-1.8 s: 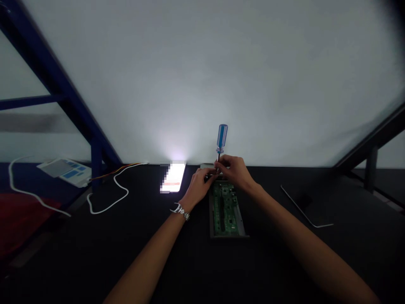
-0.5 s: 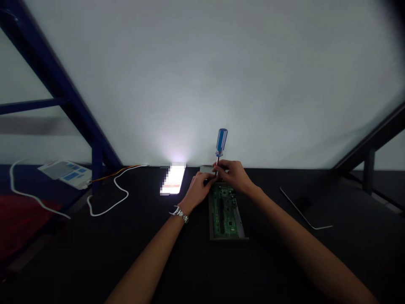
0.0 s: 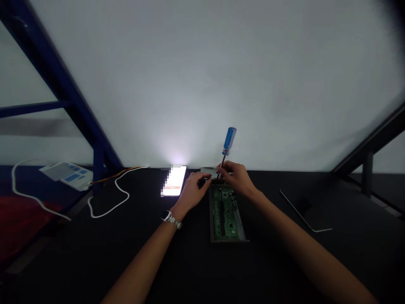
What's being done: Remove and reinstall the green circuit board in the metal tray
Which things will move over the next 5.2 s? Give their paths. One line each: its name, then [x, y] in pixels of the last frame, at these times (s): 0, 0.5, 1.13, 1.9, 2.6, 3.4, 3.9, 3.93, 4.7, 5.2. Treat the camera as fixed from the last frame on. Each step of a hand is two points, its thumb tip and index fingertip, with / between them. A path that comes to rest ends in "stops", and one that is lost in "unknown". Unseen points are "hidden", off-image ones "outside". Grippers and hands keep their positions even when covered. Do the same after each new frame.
blue-handled screwdriver: [226, 151] [255, 176] [253, 184] [247, 188] [251, 186] [264, 178] [251, 158] [247, 157] [225, 156] [227, 157]
left hand: [211, 181]/[213, 177] [213, 196]/[214, 194] [213, 188]/[214, 188] [210, 183]/[211, 184] [204, 189]/[207, 186] [222, 182]/[227, 182] [218, 186]/[223, 184] [218, 186]/[223, 183] [221, 183]/[223, 182] [222, 185]/[221, 184]
right hand: [219, 169]/[218, 171] [240, 180]/[240, 182] [236, 185]/[238, 185] [236, 184]/[236, 187] [236, 184]/[237, 188] [246, 180]/[249, 181] [233, 173]/[236, 171] [230, 172]/[234, 170] [219, 169]/[216, 169] [223, 163]/[227, 164]

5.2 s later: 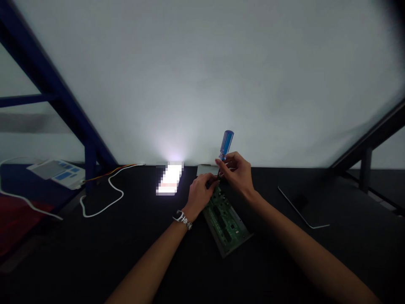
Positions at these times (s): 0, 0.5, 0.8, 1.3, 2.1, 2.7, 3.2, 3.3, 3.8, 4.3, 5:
blue-handled screwdriver: [223, 154] [224, 154] [224, 153] [224, 154] [222, 153] [223, 152] [221, 151] [222, 151] [220, 151] [224, 150] [251, 165]
left hand: [218, 182]/[218, 181] [219, 182]/[219, 182] [219, 180]/[222, 177] [220, 180]/[220, 178] [220, 181]/[220, 179] [220, 181]/[221, 178] [220, 180]/[218, 179] [219, 181]/[220, 177] [219, 180]/[219, 179] [219, 181]/[220, 179] [211, 195]/[211, 191]
right hand: [219, 161]/[224, 161] [220, 159]/[223, 162] [222, 159]/[221, 161] [218, 166]/[222, 169] [218, 165]/[220, 169] [219, 166]/[220, 169] [217, 166]/[220, 169] [218, 166]/[219, 169] [219, 167]/[219, 168] [219, 167]/[218, 166] [239, 169]/[240, 172]

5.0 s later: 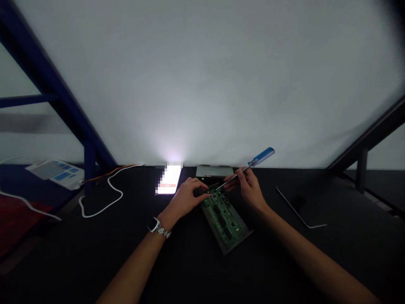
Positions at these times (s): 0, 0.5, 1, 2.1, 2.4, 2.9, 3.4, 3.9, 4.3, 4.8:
blue-handled screwdriver: [249, 165] [250, 176] [251, 181] [249, 182] [250, 182] [260, 175] [262, 166] [245, 165] [224, 151] [217, 153]
left hand: [210, 195]/[210, 191] [212, 194]/[212, 195] [211, 190]/[212, 189] [200, 184]/[202, 187] [209, 189]/[211, 188] [226, 220]/[218, 213] [222, 193]/[216, 200] [215, 185]/[220, 186] [214, 181]/[219, 177] [213, 181]/[215, 179]
right hand: [238, 170]/[238, 173] [238, 178]/[240, 181] [233, 182]/[236, 184] [232, 181]/[234, 187] [234, 180]/[236, 186] [246, 174]/[250, 182] [245, 174]/[248, 180] [232, 173]/[233, 173] [215, 163]/[214, 164] [210, 166]/[207, 165]

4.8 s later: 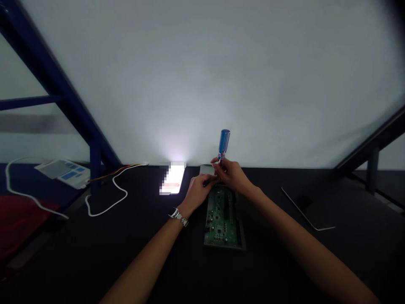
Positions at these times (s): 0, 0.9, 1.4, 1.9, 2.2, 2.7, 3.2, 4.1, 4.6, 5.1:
left hand: [218, 181]/[219, 178] [213, 185]/[221, 188] [215, 185]/[222, 181] [218, 181]/[221, 178] [220, 180]/[218, 181] [219, 181]/[221, 180] [218, 181]/[221, 179] [218, 181]/[218, 181] stops
right hand: [215, 166]/[211, 164] [219, 160]/[222, 163] [222, 160]/[221, 162] [217, 168]/[221, 169] [216, 167]/[220, 169] [217, 168]/[215, 168] [218, 170]/[215, 172] [216, 169]/[218, 169] [217, 169]/[219, 167] [219, 171]/[214, 170]

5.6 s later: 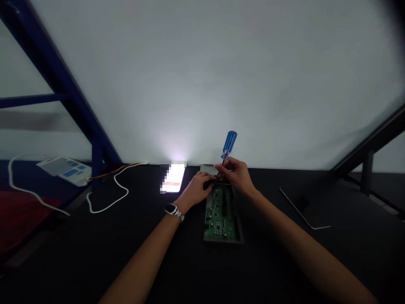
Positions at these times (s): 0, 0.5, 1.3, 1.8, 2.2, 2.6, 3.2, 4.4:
blue-handled screwdriver: [226, 154] [221, 152] [221, 152] [222, 152] [237, 151] [254, 174] [254, 178] [254, 182]
left hand: [214, 184]/[220, 181] [218, 180]/[217, 178] [215, 180]/[217, 179] [209, 182]/[213, 182] [211, 181]/[217, 181] [214, 190]/[216, 188] [215, 193]/[216, 194] [213, 181]/[214, 183]
right hand: [217, 166]/[220, 169] [215, 167]/[217, 169] [215, 171]/[212, 165] [216, 170]/[215, 170] [225, 166]/[223, 170] [240, 179]/[240, 179] [240, 181]/[240, 182] [242, 178]/[239, 183]

